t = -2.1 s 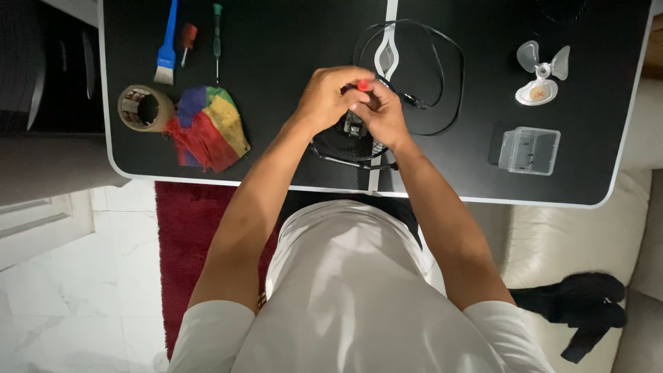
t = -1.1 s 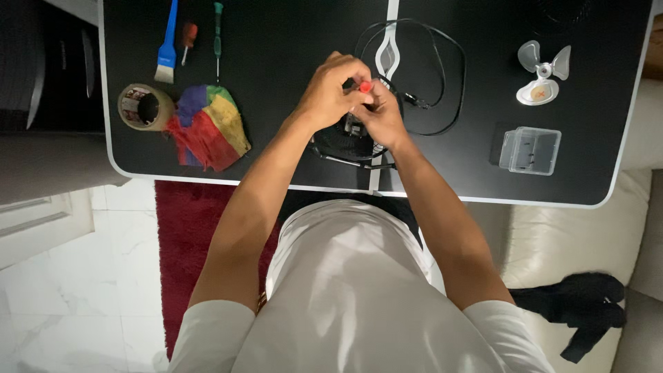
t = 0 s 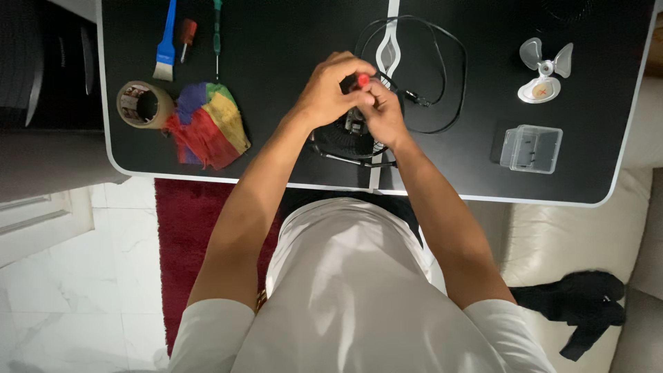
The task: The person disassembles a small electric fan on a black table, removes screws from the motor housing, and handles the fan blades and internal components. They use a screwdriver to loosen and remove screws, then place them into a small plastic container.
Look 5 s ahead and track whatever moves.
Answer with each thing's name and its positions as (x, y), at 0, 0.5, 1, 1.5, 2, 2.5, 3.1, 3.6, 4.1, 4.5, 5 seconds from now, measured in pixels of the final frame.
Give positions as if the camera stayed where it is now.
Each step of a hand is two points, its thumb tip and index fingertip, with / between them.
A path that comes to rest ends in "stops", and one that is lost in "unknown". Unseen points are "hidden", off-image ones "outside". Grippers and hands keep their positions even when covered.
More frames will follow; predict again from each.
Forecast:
red-capped long screwdriver: (362, 84) (363, 82) (363, 82) (365, 82) (366, 81) (366, 83) (367, 82) (370, 71) (374, 61) (346, 76) (347, 79)
left hand: (368, 95)/(373, 69) (366, 94)/(372, 69) (367, 93)/(379, 65) (364, 87)/(374, 68) (366, 86)/(373, 74) (365, 87)/(373, 74) (367, 85)/(374, 74) (371, 76)/(378, 59) (372, 65)/(380, 47) (352, 74)/(348, 63) (353, 78)/(349, 66)
right hand: (355, 98)/(352, 93) (356, 101)/(353, 89) (355, 96)/(354, 89) (354, 99)/(354, 88) (353, 100)/(354, 77) (351, 102)/(350, 84) (354, 101)/(354, 89) (385, 84)/(379, 74) (383, 95)/(381, 82) (363, 125)/(364, 101) (364, 127)/(365, 103)

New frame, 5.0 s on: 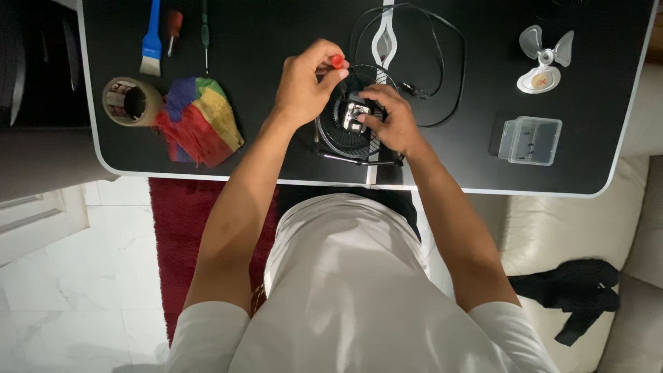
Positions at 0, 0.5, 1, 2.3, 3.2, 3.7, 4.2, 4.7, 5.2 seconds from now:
red-capped long screwdriver: (340, 72) (341, 72) (340, 66) (337, 66) (271, 108) (359, 90) (374, 86) stops
black desk fan body with motor: (356, 116) (357, 116) (357, 115) (347, 114) stops
left hand: (346, 70)/(341, 58) (345, 72)/(342, 61) (345, 64)/(340, 52) (318, 45)/(309, 28) (252, 101)/(240, 91) (357, 93)/(368, 78) (369, 85)/(386, 73) (370, 82)/(388, 69) (372, 85)/(390, 77)
right hand: (359, 120)/(360, 95) (359, 119)/(360, 95) (360, 119)/(360, 94) (399, 117)/(399, 112) (513, 138)/(525, 129) (390, 115)/(392, 94) (372, 108)/(361, 91) (373, 113)/(359, 96) (374, 116)/(361, 99)

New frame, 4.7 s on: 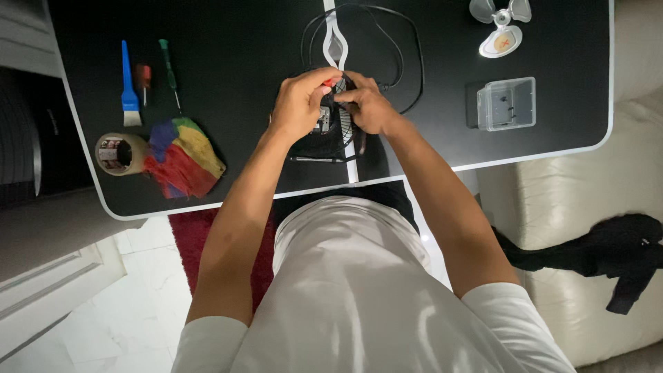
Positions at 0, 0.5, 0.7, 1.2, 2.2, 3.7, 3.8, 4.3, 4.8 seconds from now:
red-capped long screwdriver: (329, 86) (332, 91) (331, 90) (332, 90) (340, 90) (345, 86) (339, 91) (338, 84) (345, 86)
left hand: (325, 85)/(339, 69) (329, 88)/(344, 76) (328, 88)/(343, 76) (329, 86)/(344, 75) (333, 87)/(351, 78) (353, 95)/(344, 86) (355, 99)/(339, 90) (345, 91)/(344, 80) (353, 91)/(347, 80)
right hand: (348, 112)/(330, 99) (350, 115)/(332, 102) (349, 116)/(329, 102) (349, 115)/(332, 102) (348, 114)/(337, 105) (337, 107)/(335, 87) (334, 104)/(337, 90) stops

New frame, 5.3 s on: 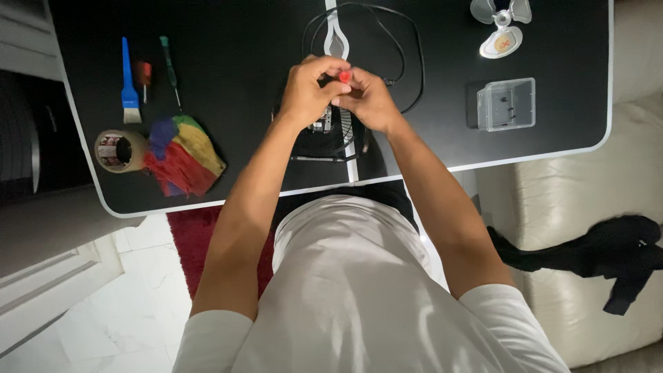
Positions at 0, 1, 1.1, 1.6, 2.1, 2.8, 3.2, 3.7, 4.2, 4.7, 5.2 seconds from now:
left hand: (346, 86)/(347, 65) (341, 82)/(348, 60) (343, 81)/(345, 60) (339, 78)/(346, 60) (348, 91)/(338, 78) (352, 92)/(343, 78) (339, 83)/(347, 64) (346, 90)/(342, 75) (345, 92)/(342, 77) (344, 87)/(347, 71) (337, 84)/(346, 66)
right hand: (335, 100)/(333, 82) (338, 94)/(335, 77) (338, 93)/(333, 80) (337, 90)/(337, 84) (333, 97)/(335, 85) (334, 95)/(341, 76) (337, 94)/(341, 70) stops

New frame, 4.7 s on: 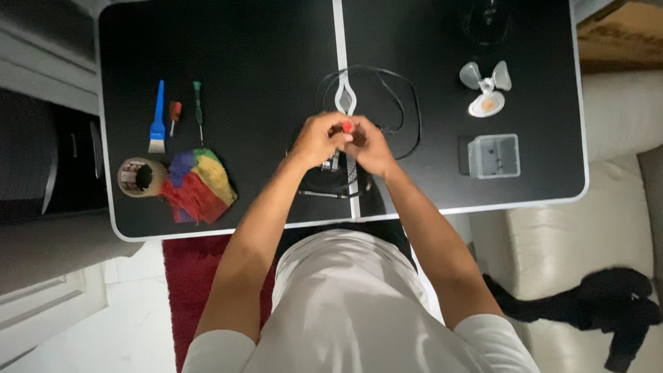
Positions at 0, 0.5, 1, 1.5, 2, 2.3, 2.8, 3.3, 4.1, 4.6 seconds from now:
right hand: (340, 145)/(340, 124) (344, 144)/(344, 124) (344, 144)/(344, 126) (346, 143)/(345, 125) (350, 140)/(349, 129) (350, 140)/(348, 128) (349, 141)/(348, 129) (350, 147)/(346, 140) (347, 152)/(353, 134) (351, 145)/(355, 132)

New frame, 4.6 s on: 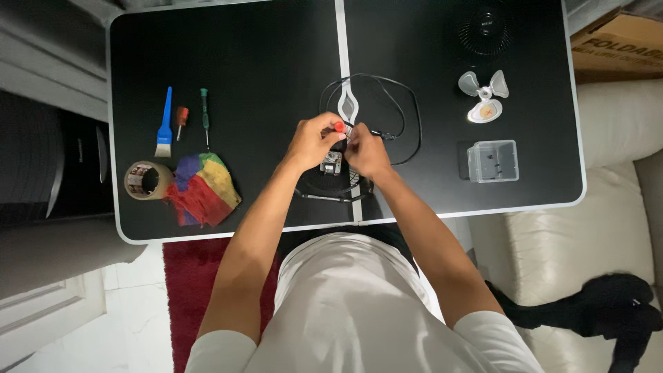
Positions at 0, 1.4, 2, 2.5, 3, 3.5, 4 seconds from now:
red-capped long screwdriver: (340, 130) (248, 187) (258, 208) (256, 208) (258, 205) (258, 200) (254, 196)
round black motor cover: hidden (329, 142) (326, 138) (327, 131) (422, 116) (441, 170) (501, 133)
left hand: (343, 135)/(342, 128) (231, 161)/(236, 164) (259, 187)/(260, 190) (256, 189)/(257, 191) (258, 186)/(257, 187) (257, 178)/(255, 178) (250, 176)/(249, 177)
right hand: (350, 150)/(354, 137) (445, 161)/(452, 154) (339, 153)/(312, 147) (333, 141)/(307, 134) (417, 140)/(438, 95) (440, 173)/(451, 156) (503, 138)/(500, 122)

